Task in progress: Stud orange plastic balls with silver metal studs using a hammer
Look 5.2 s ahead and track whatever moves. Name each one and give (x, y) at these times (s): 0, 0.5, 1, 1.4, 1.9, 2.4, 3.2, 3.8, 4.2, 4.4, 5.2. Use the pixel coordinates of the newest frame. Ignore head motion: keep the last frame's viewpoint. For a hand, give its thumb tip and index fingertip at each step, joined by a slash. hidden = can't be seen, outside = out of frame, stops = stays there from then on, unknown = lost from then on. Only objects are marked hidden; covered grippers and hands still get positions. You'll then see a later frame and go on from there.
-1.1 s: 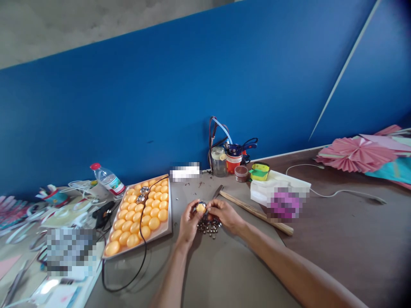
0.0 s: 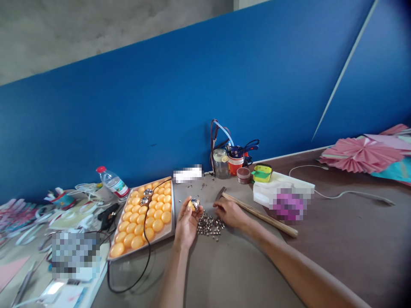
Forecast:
partly studded orange ball: (193, 204) (194, 204) (195, 205) (199, 207) (202, 209) (204, 209) (206, 210) (197, 207) (196, 207) (196, 207) (203, 209)
left hand: (192, 208)/(190, 198) (190, 206)/(192, 197) (192, 208)/(192, 198) (197, 210)/(197, 201) (202, 212)/(201, 202) (205, 214)/(204, 203) (208, 215)/(205, 204) (195, 207)/(195, 199) (194, 208)/(194, 198) (192, 206)/(194, 197) (200, 210)/(202, 201)
right hand: (217, 211)/(214, 210) (214, 219)/(211, 218) (214, 215)/(211, 219) (211, 206)/(213, 207) (211, 208)/(211, 208) (208, 212)/(210, 213) (210, 212)/(213, 212) (215, 217)/(213, 219) (217, 208)/(214, 212) (214, 205)/(213, 207) (210, 209)/(210, 208)

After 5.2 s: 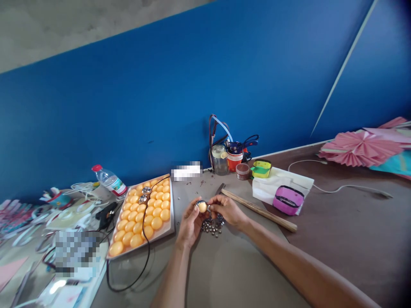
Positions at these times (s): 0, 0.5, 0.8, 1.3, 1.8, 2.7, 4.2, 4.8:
left hand: (199, 207)/(201, 199) (201, 209)/(202, 200) (203, 211)/(203, 201) (194, 206)/(194, 195) (195, 206)/(193, 195) (197, 207)/(196, 197) (200, 208)/(198, 198) (201, 209)/(201, 199)
right hand: (209, 206)/(209, 205) (209, 206)/(211, 208) (210, 207)/(212, 208) (214, 208)/(211, 207) (216, 211)/(214, 214) (213, 201)/(210, 202) (210, 205)/(211, 204) (209, 209)/(210, 209)

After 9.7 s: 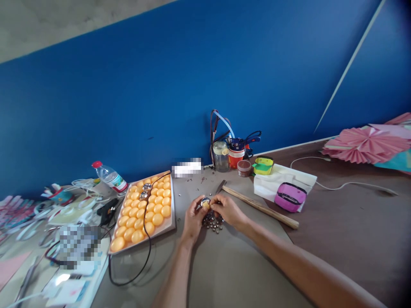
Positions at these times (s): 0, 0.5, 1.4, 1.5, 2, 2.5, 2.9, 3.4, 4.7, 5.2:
partly studded orange ball: (205, 204) (203, 203) (189, 200) (190, 200) (188, 203) (184, 204) (188, 205) (188, 204) (191, 207) (186, 204)
wooden-handled hammer: (259, 207) (259, 207) (257, 205) (256, 206) (231, 213) (216, 214) (219, 215) (220, 214) (220, 216) (219, 219)
left hand: (206, 206)/(204, 197) (202, 204)/(201, 196) (189, 201)/(188, 193) (188, 201)/(187, 192) (184, 200)/(186, 195) (176, 200)/(186, 197) (177, 201)/(188, 197) (177, 201)/(188, 197) (179, 200)/(191, 197) (181, 198)/(185, 195)
right hand: (212, 206)/(211, 206) (215, 195)/(216, 198) (232, 191)/(231, 190) (230, 190)/(229, 191) (212, 192)/(213, 201) (202, 201)/(205, 210) (203, 204)/(203, 211) (204, 206)/(202, 210) (207, 205)/(205, 210) (204, 209)/(199, 213)

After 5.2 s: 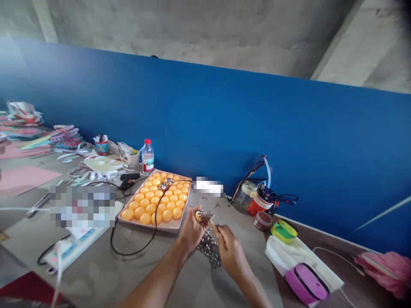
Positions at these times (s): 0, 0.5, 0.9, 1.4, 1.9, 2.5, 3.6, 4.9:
partly studded orange ball: (200, 216) (201, 218) (197, 215) (204, 220) (204, 220) (204, 221) (202, 220) (208, 227)
wooden-handled hammer: (229, 251) (229, 249) (241, 247) (244, 246) (240, 248) (247, 250) (268, 262) (264, 259)
left hand: (200, 208)/(203, 208) (199, 208)/(204, 210) (204, 217)/(200, 210) (214, 224)/(209, 217) (215, 225)/(210, 219) (213, 227)/(209, 218) (211, 223)/(205, 213) (214, 232)/(212, 220)
right hand: (218, 232)/(210, 232) (219, 231)/(212, 231) (229, 229)/(223, 230) (230, 227)/(225, 231) (228, 231)/(223, 236) (232, 227)/(227, 232) (243, 230)/(241, 224) (228, 231)/(222, 231)

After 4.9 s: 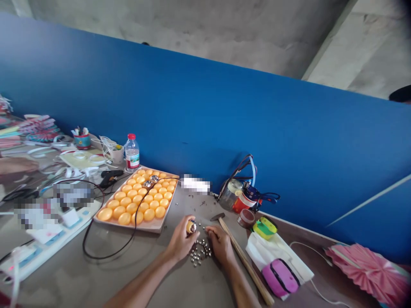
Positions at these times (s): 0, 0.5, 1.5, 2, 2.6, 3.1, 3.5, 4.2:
partly studded orange ball: (191, 227) (190, 226) (193, 230) (192, 229) (196, 229) (195, 229) (195, 229) (198, 232)
silver metal stud: hidden hidden hidden (211, 230) (215, 228) (217, 223) (210, 225) (203, 233)
right hand: (211, 230)/(205, 230) (210, 238)/(206, 230) (213, 232)/(210, 236) (212, 229)/(211, 233) (217, 226)/(215, 231) (222, 225)/(218, 224) (213, 229)/(210, 225) (206, 234)/(206, 235)

